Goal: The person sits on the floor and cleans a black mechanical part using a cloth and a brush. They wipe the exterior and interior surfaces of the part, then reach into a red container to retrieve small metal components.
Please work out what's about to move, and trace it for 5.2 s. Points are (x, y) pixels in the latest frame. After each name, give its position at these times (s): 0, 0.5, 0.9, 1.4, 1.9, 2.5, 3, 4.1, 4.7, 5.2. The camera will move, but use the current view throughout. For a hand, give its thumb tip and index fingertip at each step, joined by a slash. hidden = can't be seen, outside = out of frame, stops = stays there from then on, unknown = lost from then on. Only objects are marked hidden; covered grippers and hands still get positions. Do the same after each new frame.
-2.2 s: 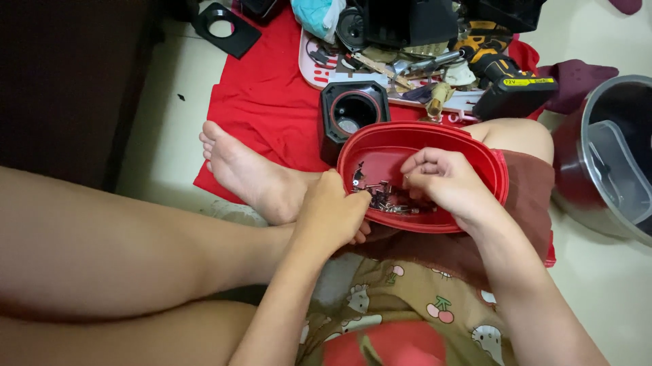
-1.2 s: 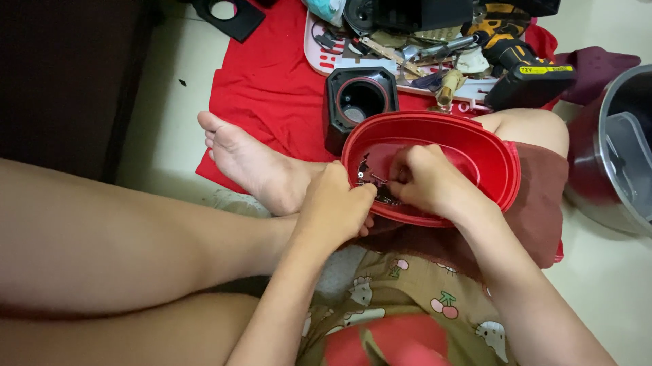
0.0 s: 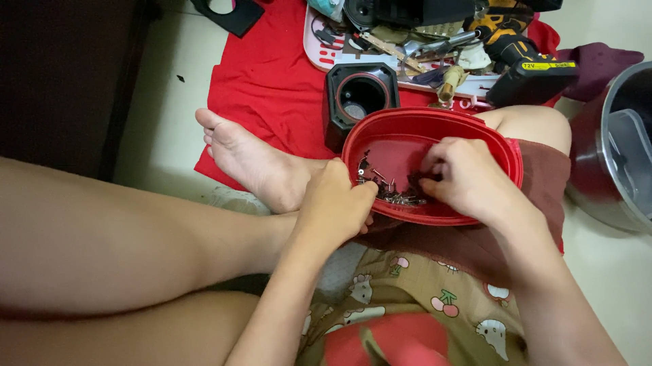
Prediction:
red oval plastic container: (432, 167) (432, 166) (432, 166) (433, 167) (435, 168) (437, 167) (440, 169) (434, 167) (349, 38) (259, 32)
left hand: (367, 190)/(362, 195) (370, 190)/(363, 193) (369, 190)/(362, 195) (370, 190)/(365, 192) (369, 191)/(364, 193) (371, 190)/(360, 193) (371, 195)/(364, 190) (375, 184)/(368, 199) (299, 105)/(320, 124) (257, 77)/(248, 85)
right hand: (423, 187)/(426, 176) (397, 187)/(398, 181) (397, 192)/(398, 185) (399, 181)/(395, 170) (391, 195)/(394, 183) (388, 200)/(395, 195) (397, 198)/(395, 201) (459, 146)/(441, 144) (606, 144)/(569, 123) (566, 135)/(542, 130)

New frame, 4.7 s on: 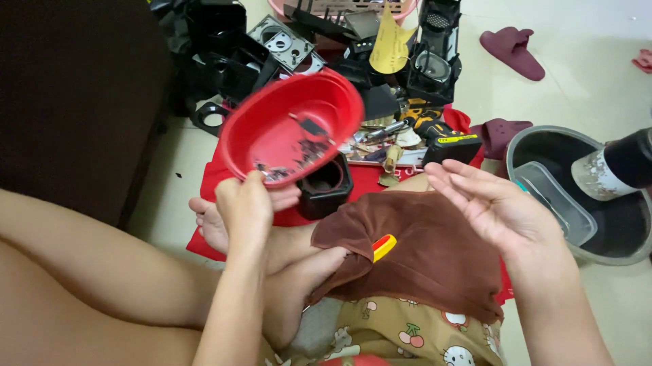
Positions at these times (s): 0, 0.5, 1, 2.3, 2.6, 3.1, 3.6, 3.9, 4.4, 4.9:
red oval plastic container: (291, 127) (232, 126) (234, 136) stops
few small silver screws: hidden hidden hidden (307, 202) (313, 201) (323, 205) hidden hidden hidden hidden
left hand: (253, 175)/(272, 187) (230, 159)/(223, 166) (298, 113)/(306, 116) (288, 179)/(319, 167) (291, 177)/(324, 167) (306, 177)/(328, 181) (316, 181)/(344, 191) (315, 184)/(344, 198) (315, 183)/(339, 203) (312, 186)/(339, 189)
right hand: (465, 178)/(448, 168) (453, 176)/(439, 175) (425, 176)/(409, 171) (404, 227)/(406, 222) (357, 196)/(357, 187) (317, 198)/(312, 193) (322, 199)/(313, 202) (318, 203)/(313, 206) (321, 213)/(317, 209) (316, 212)/(315, 205)

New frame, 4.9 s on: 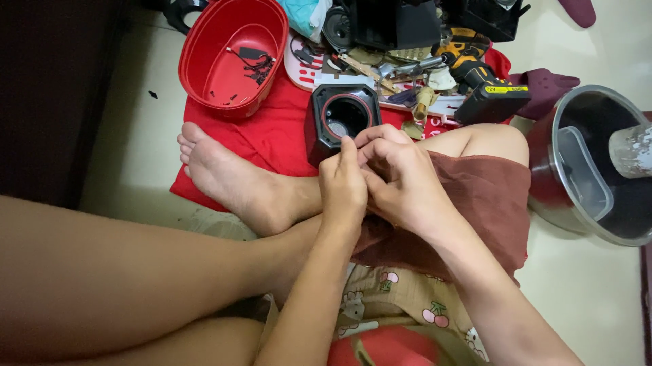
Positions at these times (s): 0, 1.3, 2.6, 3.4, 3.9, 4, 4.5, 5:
left hand: (346, 141)/(377, 148) (336, 149)/(369, 161) (336, 146)/(366, 158) (335, 148)/(368, 159) (335, 148)/(368, 160) (337, 148)/(369, 161) (333, 154)/(363, 161) (313, 161)/(334, 161)
right hand: (357, 178)/(358, 170) (374, 147)/(380, 147) (371, 147)/(374, 142) (376, 138)/(379, 138) (390, 129)/(392, 129) (387, 130)/(389, 131) (369, 154)/(369, 147) (341, 157)/(349, 89)

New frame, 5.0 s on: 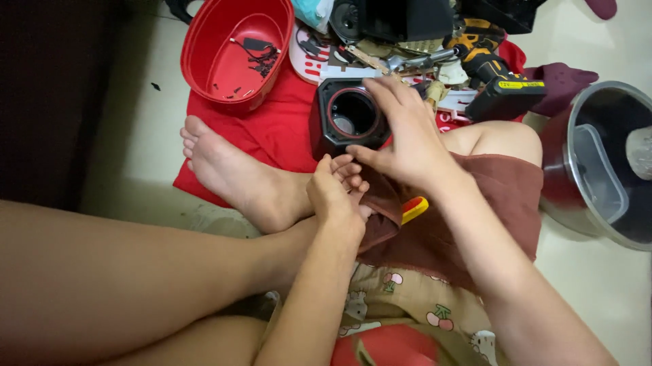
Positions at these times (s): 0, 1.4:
black speaker cover with red ring: (354, 112) (433, 146)
left hand: (325, 156)/(346, 157) (323, 156)/(339, 173)
right hand: (354, 154)/(365, 83) (403, 175)/(452, 115)

